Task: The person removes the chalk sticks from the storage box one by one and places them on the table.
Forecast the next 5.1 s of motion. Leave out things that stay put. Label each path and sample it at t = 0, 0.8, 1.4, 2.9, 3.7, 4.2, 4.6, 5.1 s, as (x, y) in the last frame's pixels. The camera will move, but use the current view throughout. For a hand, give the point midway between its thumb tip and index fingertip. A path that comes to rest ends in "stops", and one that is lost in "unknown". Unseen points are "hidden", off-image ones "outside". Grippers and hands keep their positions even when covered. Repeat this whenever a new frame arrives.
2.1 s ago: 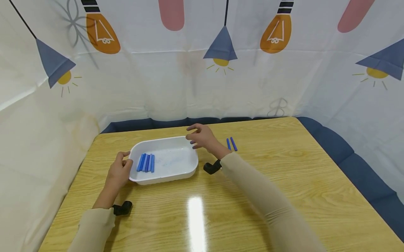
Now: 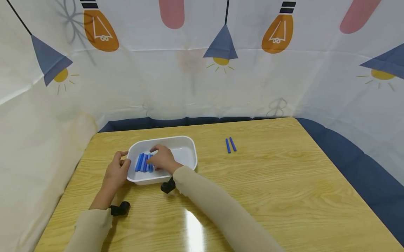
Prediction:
light blue chalk stick: (151, 164) (151, 164) (151, 164) (153, 164) (151, 158) (154, 155) (158, 154) (168, 148)
right hand: (147, 159) (147, 159) (147, 161) (147, 162) (147, 155) (150, 151) (153, 150) (164, 144)

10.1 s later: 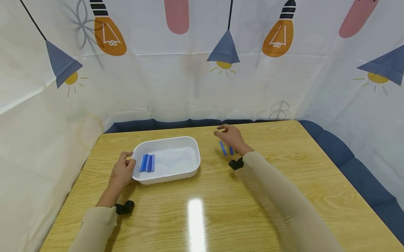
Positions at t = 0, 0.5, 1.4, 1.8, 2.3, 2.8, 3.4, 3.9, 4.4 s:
right hand: (216, 131) (209, 130) (187, 130) (175, 134) (159, 142) (149, 150) (147, 156) (149, 158) (150, 159)

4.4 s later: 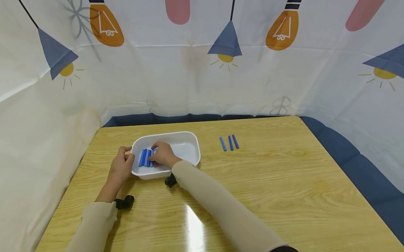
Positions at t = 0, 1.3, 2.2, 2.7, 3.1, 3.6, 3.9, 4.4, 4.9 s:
pale periwinkle chalk stick: (153, 158) (152, 159) (153, 154) (157, 150) (160, 146) (169, 143) (177, 140) (190, 136) (206, 135)
right hand: (149, 155) (146, 157) (148, 151) (152, 146) (155, 143) (166, 139) (173, 136) (187, 132) (202, 129)

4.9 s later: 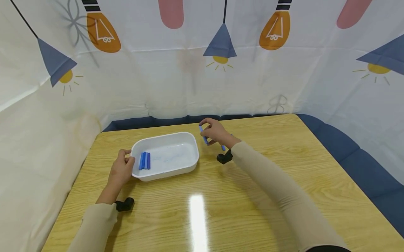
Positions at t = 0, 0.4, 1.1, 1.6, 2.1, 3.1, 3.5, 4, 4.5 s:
pale periwinkle chalk stick: (203, 135) (216, 132) (233, 135) (238, 139) stops
right hand: (200, 130) (213, 126) (231, 129) (236, 134) (236, 135) (238, 131) (237, 132) (228, 130) (216, 128)

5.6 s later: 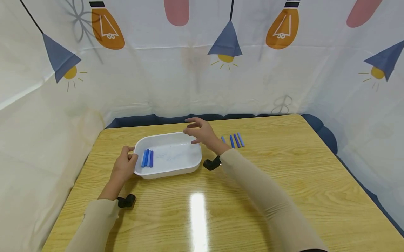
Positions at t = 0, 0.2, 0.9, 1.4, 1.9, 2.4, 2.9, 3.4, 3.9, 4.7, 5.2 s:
right hand: (184, 126) (179, 127) (166, 135) (154, 139) (152, 141) (147, 144) (147, 152) (148, 155) stops

